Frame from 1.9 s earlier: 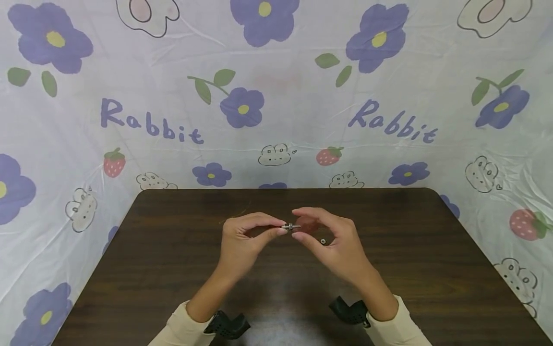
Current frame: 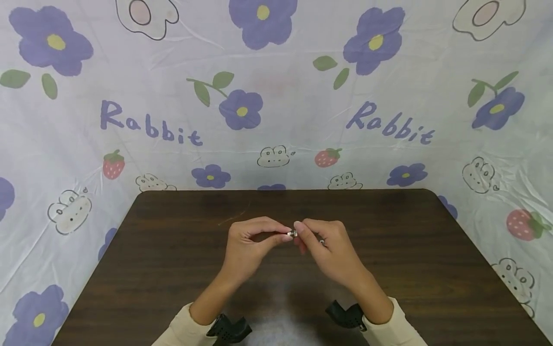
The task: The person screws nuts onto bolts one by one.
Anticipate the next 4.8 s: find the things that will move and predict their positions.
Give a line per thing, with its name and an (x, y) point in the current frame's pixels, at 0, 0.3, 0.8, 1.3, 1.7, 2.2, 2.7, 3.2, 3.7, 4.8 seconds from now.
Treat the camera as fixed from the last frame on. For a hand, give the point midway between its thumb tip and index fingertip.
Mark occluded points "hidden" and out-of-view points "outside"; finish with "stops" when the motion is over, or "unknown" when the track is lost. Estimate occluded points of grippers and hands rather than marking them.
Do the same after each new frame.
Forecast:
left hand: (292, 229) (289, 224) (289, 225) (289, 225) (289, 224) (288, 221) (292, 225) (281, 221) (292, 226) (289, 220)

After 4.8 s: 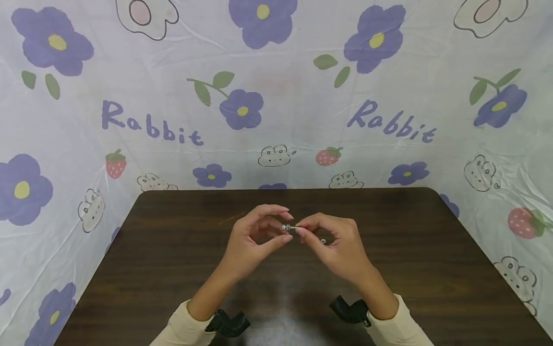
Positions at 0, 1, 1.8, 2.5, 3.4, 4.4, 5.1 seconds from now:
silver bolt: (290, 228) (289, 229) (289, 228) (289, 228) (288, 228) (272, 257) (262, 280)
silver hex nut: (288, 228) (287, 228) (286, 227) (286, 228) (284, 228) (269, 257) (260, 280)
left hand: (290, 219) (283, 218) (291, 224) (290, 219) (284, 219) (274, 254) (264, 273)
right hand: (299, 226) (299, 227) (298, 227) (298, 226) (296, 225) (282, 251) (272, 272)

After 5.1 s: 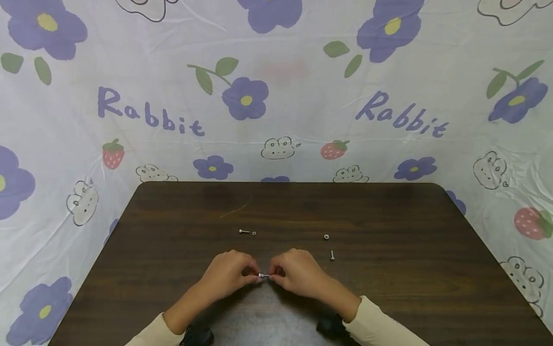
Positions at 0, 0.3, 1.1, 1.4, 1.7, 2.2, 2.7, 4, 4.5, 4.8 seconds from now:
silver bolt: (245, 232) (245, 232) (245, 232) (245, 232) (245, 232) (244, 232) (238, 226) (238, 217) (241, 216) (243, 216)
left hand: (266, 269) (265, 273) (251, 241) (243, 226) (247, 226) (249, 226) (244, 222) (243, 212) (246, 211) (247, 211)
right hand: (275, 269) (274, 273) (272, 250) (266, 232) (261, 228) (260, 229) (260, 230) (263, 235) (266, 238) (269, 237)

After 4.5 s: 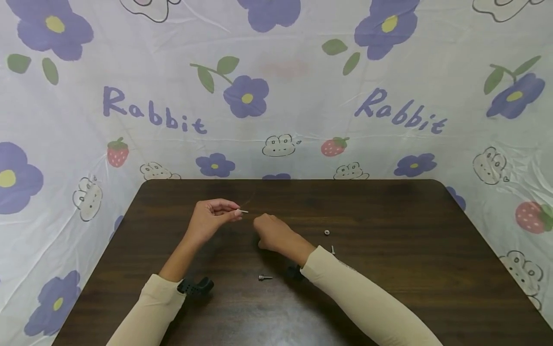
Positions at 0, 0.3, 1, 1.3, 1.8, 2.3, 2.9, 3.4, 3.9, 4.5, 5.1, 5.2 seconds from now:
silver bolt: (243, 211) (245, 212) (262, 207) (271, 202) (280, 207) (277, 202) (274, 202) (281, 214) (274, 201) (277, 204) stops
silver hex nut: hidden hidden (278, 207) (285, 203) (288, 208) (284, 202) (280, 204) (288, 216) (282, 202) (285, 205) stops
left hand: (247, 207) (249, 207) (262, 202) (270, 200) (278, 204) (277, 201) (275, 200) (279, 208) (272, 199) (276, 202) stops
right hand: (268, 234) (270, 233) (283, 204) (291, 202) (293, 206) (289, 201) (285, 202) (291, 209) (286, 201) (288, 203) stops

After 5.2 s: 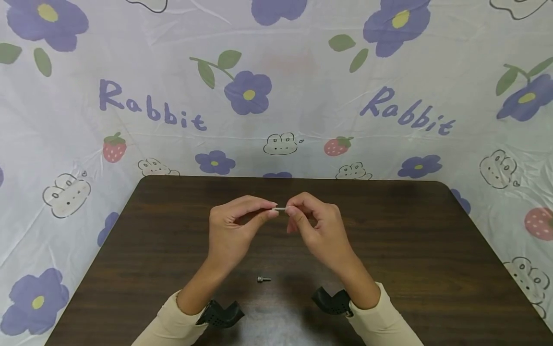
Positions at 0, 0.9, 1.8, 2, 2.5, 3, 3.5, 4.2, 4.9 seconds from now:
right hand: (290, 208) (297, 203) (296, 215) (305, 215) (294, 210) (296, 218) (295, 210) stops

